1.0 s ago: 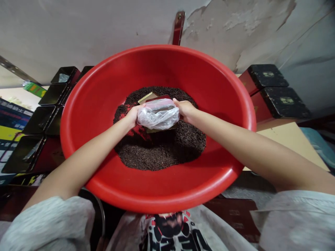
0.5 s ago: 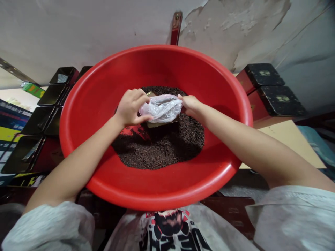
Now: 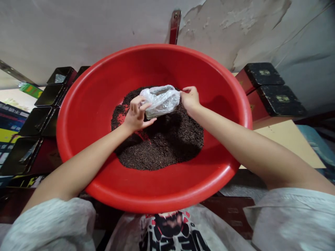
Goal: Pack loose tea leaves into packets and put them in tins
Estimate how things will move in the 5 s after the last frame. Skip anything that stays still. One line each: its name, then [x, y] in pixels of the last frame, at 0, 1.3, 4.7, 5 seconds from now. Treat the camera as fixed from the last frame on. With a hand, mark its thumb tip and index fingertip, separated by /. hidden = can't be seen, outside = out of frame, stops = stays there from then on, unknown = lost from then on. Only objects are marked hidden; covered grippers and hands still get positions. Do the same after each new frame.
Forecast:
red rectangular tea tin: [160, 106] [156, 101] outside outside
clear plastic liner bag: [160, 100] [155, 94] outside outside
left hand: [154, 120]/[152, 104] [143, 113]/[143, 114] outside/[213, 216] outside/[211, 211]
right hand: [183, 90]/[181, 87] [169, 106]/[171, 107] unknown

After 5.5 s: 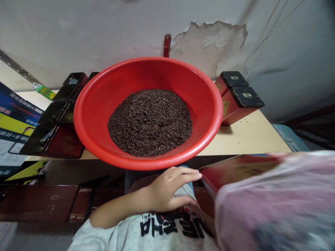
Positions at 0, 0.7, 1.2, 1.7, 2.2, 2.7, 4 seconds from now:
red rectangular tea tin: [196, 134] [145, 81] [145, 85] [147, 85] [152, 89] [155, 88] [151, 78]
clear plastic liner bag: [205, 127] [141, 76] [146, 80] [151, 86] [153, 91] [156, 91] [148, 75]
left hand: [195, 205]/[201, 179] [127, 69]/[124, 68] [128, 83]/[133, 83] [135, 85]/[140, 84] [141, 86]/[146, 85] [150, 96]/[147, 79] [154, 97]/[156, 97]

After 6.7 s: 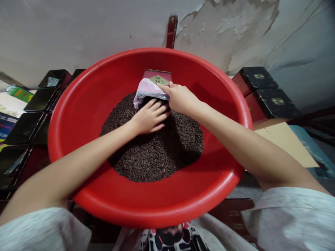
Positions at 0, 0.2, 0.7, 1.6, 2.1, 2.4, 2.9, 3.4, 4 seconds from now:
red rectangular tea tin: [155, 86] [155, 86] [153, 87] [155, 87] [155, 87] [155, 87] [156, 85] [165, 87] [169, 86]
clear plastic liner bag: [150, 92] [149, 92] [148, 93] [150, 93] [150, 92] [149, 93] [149, 91] [160, 89] [157, 89]
left hand: [163, 126]/[167, 116] [153, 172]/[166, 159] [158, 129]/[167, 125] [155, 126]/[161, 123] [155, 173]/[167, 160] [152, 168]/[166, 156] [159, 110]/[164, 103] unknown
right hand: [171, 97]/[157, 84] [171, 96]/[157, 83] [170, 97]/[155, 84] [171, 98]/[156, 84] [170, 98]/[156, 83] [170, 98]/[157, 83] [170, 98]/[157, 83] [178, 91]/[176, 76] [171, 96]/[172, 85]

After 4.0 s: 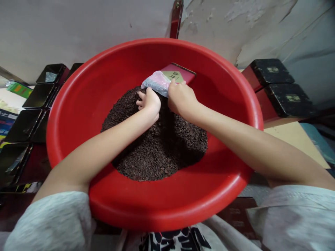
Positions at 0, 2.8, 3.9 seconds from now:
clear plastic liner bag: [159, 84] [163, 83] [165, 81]
left hand: [145, 88]/[139, 92] [134, 100]/[132, 99] [144, 77]/[135, 69]
right hand: [174, 93]/[175, 80] [176, 95]/[177, 91] [173, 96]/[177, 92]

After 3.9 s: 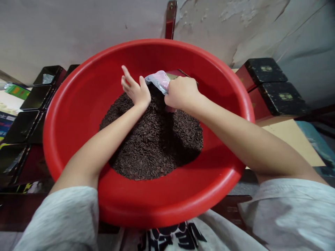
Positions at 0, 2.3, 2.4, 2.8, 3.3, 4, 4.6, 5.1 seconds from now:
red rectangular tea tin: [169, 84] [164, 112] [164, 114] [166, 124] [167, 121] [161, 89] [158, 84] [156, 84]
clear plastic liner bag: [159, 83] [164, 107] [164, 109] [167, 121] [167, 117] [158, 92] [154, 88] [153, 88]
loose dark tea leaves: [152, 135] [149, 157] [149, 157] [149, 157] [149, 157] [147, 136] [149, 136] [150, 135]
left hand: [139, 80]/[130, 72] [145, 125]/[145, 93] [147, 110]/[147, 79] [144, 110]/[148, 78] [135, 99]/[142, 92] [166, 160]/[175, 145] [160, 131]/[171, 126] [151, 163]/[165, 155]
right hand: [167, 98]/[171, 94] [185, 88]/[185, 83] [185, 88]/[180, 71] [167, 94]/[171, 107] [184, 100]/[194, 105] [175, 89]/[174, 85] [172, 91]/[169, 86] [172, 92]/[168, 88]

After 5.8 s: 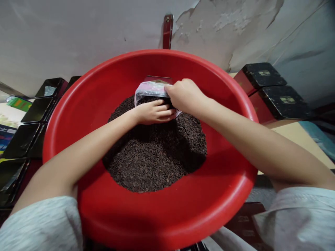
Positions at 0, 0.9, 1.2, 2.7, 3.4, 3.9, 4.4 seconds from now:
red rectangular tea tin: [157, 94] [164, 113] [159, 116] [157, 124] [159, 126] stops
clear plastic liner bag: [154, 94] [165, 110] [158, 113] [163, 96] [156, 100] [152, 106] [152, 90]
loose dark tea leaves: [154, 144] [153, 154] stops
left hand: [164, 116]/[174, 120] [159, 134]/[161, 106] [161, 138]/[129, 90] [128, 73]/[110, 67] [136, 131]/[137, 124] [145, 96]/[141, 90] unknown
right hand: [172, 93]/[170, 95] [174, 94]/[179, 98] [166, 89]/[169, 103] [173, 142]/[162, 74] [171, 145]/[162, 78] [171, 148]/[159, 84] [172, 147]/[157, 87]

